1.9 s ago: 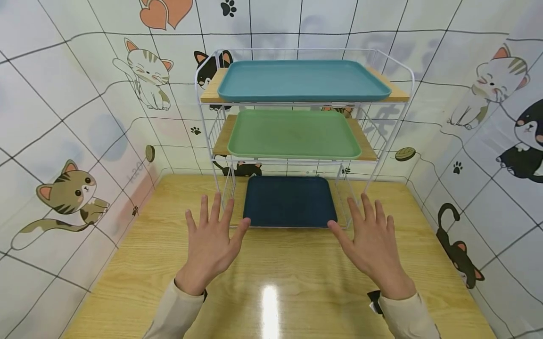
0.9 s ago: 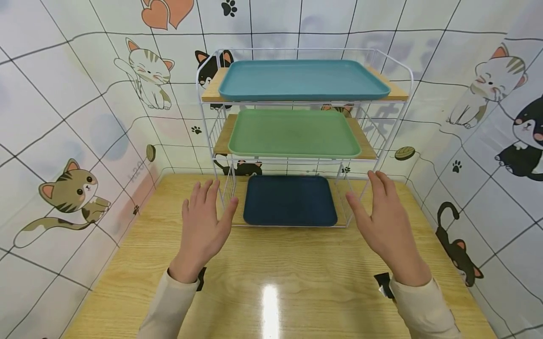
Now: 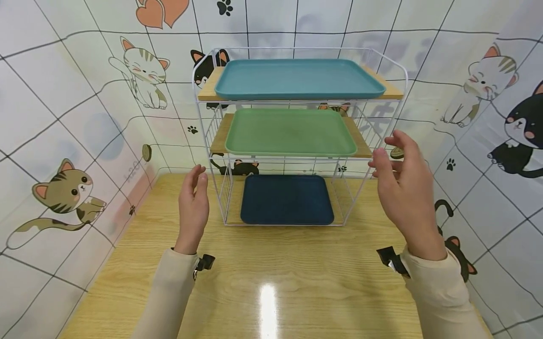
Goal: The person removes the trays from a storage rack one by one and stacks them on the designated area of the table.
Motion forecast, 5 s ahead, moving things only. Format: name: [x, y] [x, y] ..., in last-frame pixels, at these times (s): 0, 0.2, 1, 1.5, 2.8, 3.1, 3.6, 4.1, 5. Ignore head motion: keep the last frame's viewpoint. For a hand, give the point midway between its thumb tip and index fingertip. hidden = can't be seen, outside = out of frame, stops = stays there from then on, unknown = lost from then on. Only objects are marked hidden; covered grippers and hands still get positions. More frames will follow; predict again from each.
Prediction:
left hand: [206, 169] [207, 166] [215, 158] stops
right hand: [387, 138] [384, 130] [390, 92] [387, 84] [378, 76] [379, 77] [380, 79] [383, 76] [404, 71]

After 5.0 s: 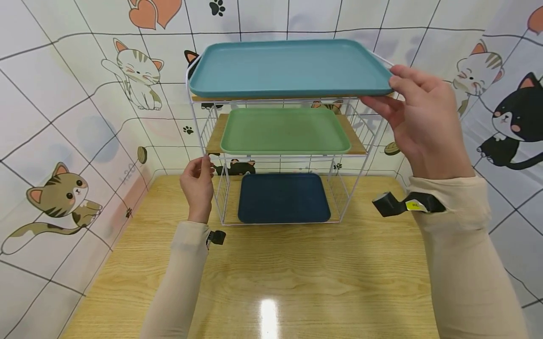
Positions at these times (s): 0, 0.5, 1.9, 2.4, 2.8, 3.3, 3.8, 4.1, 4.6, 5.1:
teal blue tray: [287, 69] [293, 83] [302, 116] [304, 128] [303, 142] [303, 157] [306, 176] [304, 186] [304, 197] [304, 204]
right hand: [392, 68] [397, 88] [415, 130] [423, 150] [421, 165] [414, 184] [405, 203] [397, 212] [389, 223] [389, 231]

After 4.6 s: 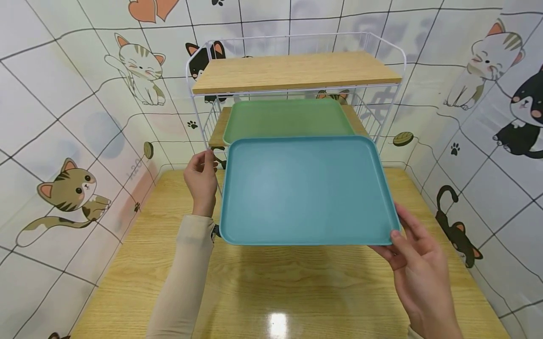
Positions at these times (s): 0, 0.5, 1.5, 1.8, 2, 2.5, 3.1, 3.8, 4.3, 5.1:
teal blue tray: [306, 191] [307, 198] [309, 214] [307, 220] [306, 226] [305, 236] [303, 246] [303, 252] [302, 255] [301, 258]
right hand: [395, 217] [394, 225] [385, 238] [380, 243] [377, 249] [371, 256] [366, 266] [366, 273] [366, 277] [364, 280]

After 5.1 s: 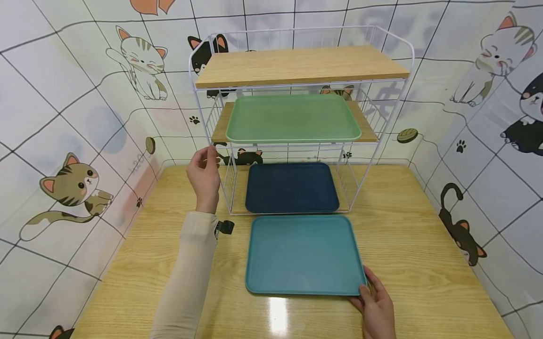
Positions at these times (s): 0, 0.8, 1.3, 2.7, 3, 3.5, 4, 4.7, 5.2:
right hand: [367, 277] [370, 276] [371, 258] [375, 133] [372, 125] [368, 123] [362, 122] stops

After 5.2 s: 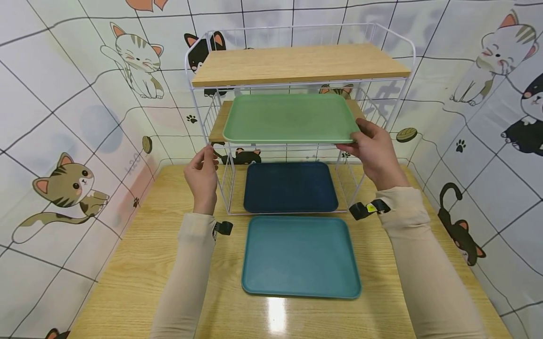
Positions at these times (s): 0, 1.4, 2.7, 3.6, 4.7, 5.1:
light green tray: [291, 118] [294, 117] [302, 135] [309, 155] [306, 188] [310, 196]
right hand: [360, 125] [371, 124] [386, 148] [396, 175] [392, 209] [393, 217]

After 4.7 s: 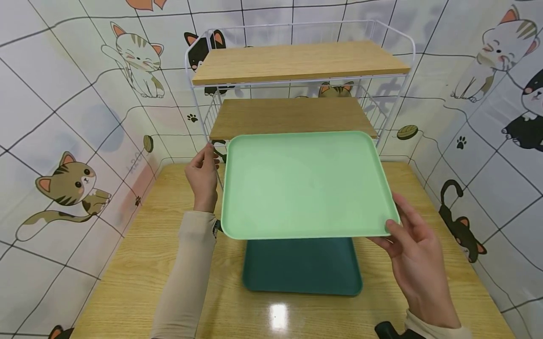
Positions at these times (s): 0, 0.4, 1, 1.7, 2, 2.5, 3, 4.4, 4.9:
light green tray: [306, 186] [310, 193] [313, 205] [312, 221] [309, 227] [306, 236] [303, 242] [299, 251] [301, 252]
right hand: [392, 206] [393, 214] [391, 228] [383, 242] [376, 245] [367, 252] [363, 259] [362, 268] [362, 268]

